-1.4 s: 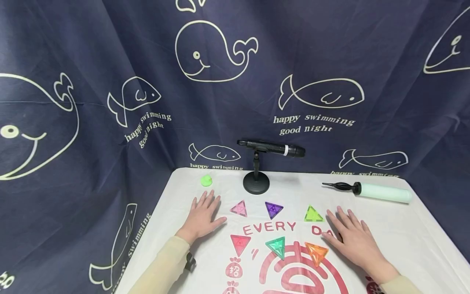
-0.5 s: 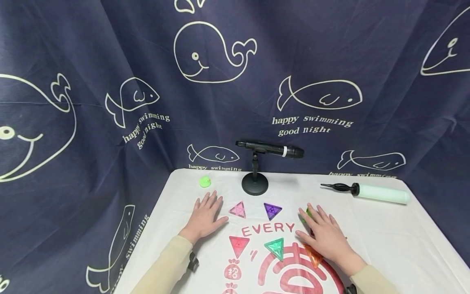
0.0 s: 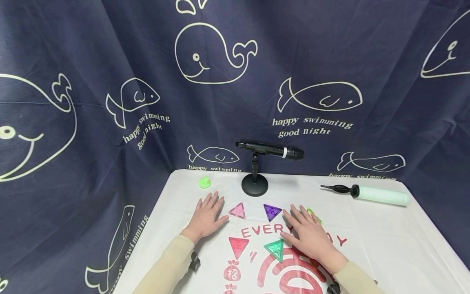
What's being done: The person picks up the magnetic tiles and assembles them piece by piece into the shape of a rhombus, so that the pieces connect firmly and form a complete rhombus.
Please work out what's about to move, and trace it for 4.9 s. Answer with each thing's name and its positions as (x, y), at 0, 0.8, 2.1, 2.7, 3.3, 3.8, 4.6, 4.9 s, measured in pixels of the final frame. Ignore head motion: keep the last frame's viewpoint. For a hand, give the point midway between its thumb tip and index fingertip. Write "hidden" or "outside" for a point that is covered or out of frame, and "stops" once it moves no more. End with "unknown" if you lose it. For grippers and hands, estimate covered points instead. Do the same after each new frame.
red triangular magnetic tile: (238, 245) (238, 245) (238, 245) (236, 247) (237, 246) (239, 241) (240, 233) (241, 230)
left hand: (229, 208) (232, 206) (241, 210) (243, 211) (242, 211) (239, 208) (235, 208) (235, 209)
right hand: (288, 223) (267, 227) (242, 246) (242, 247) (242, 246) (246, 242) (250, 238) (250, 235)

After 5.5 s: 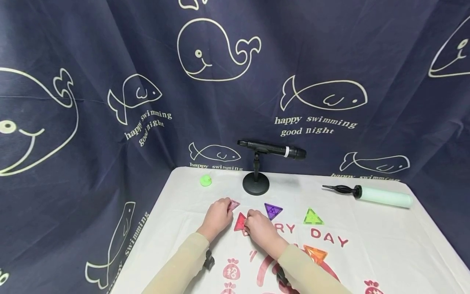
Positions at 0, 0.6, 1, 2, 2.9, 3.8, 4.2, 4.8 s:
red triangular magnetic tile: (241, 223) (240, 216) (239, 213) stops
right hand: (251, 228) (250, 223) (249, 219) (247, 217) (247, 215) (267, 208) (277, 211) (278, 211)

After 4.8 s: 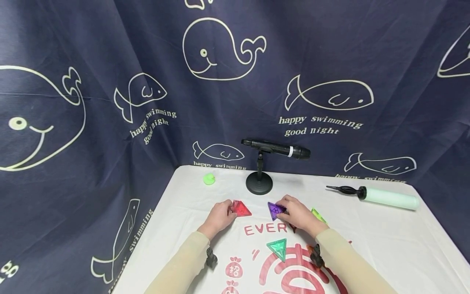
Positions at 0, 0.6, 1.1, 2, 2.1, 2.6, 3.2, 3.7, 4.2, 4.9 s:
purple triangular magnetic tile: (275, 210) (278, 211) (278, 212) (270, 211) (268, 211) (262, 210) (257, 209) (251, 207) (248, 205) (246, 205)
right hand: (281, 211) (286, 210) (286, 212) (280, 214) (278, 214) (272, 215) (267, 216) (261, 216) (256, 215) (256, 214)

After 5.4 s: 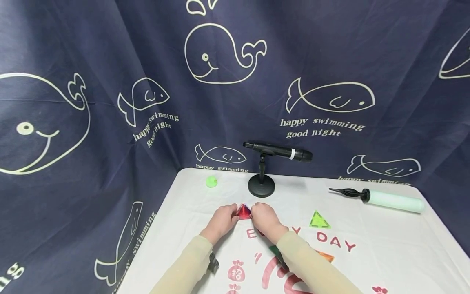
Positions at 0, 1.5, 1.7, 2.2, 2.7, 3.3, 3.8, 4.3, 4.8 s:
left hand: (242, 218) (242, 218) (241, 217) (253, 230) (279, 249) (285, 253) stops
right hand: (257, 216) (257, 217) (260, 216) (288, 212) (315, 216) (323, 222) stops

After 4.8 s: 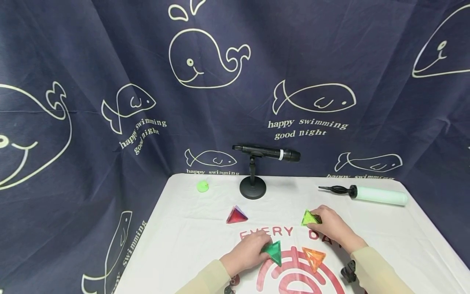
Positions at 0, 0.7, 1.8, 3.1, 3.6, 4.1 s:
teal green triangular magnetic tile: (274, 252) (271, 243) (270, 225) (273, 222) stops
lime green triangular magnetic tile: (310, 219) (307, 221) (295, 228) (282, 227) stops
left hand: (277, 254) (273, 244) (270, 227) (274, 231) (276, 231) (277, 229)
right hand: (315, 221) (312, 223) (299, 231) (288, 232) stops

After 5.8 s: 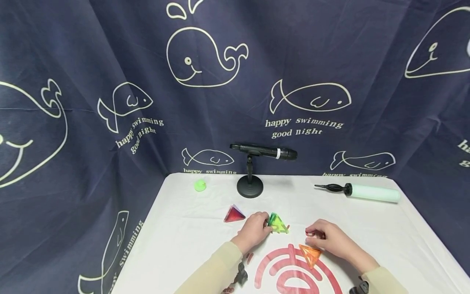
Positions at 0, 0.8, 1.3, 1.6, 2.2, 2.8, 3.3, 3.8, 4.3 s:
orange triangular magnetic tile: (311, 255) (310, 255) (310, 255) (310, 252) (311, 241) (306, 232) (298, 229) (291, 226) (286, 222)
right hand: (310, 238) (318, 256) (318, 256) (317, 254) (316, 243) (317, 238) (307, 235) (299, 232) (293, 230)

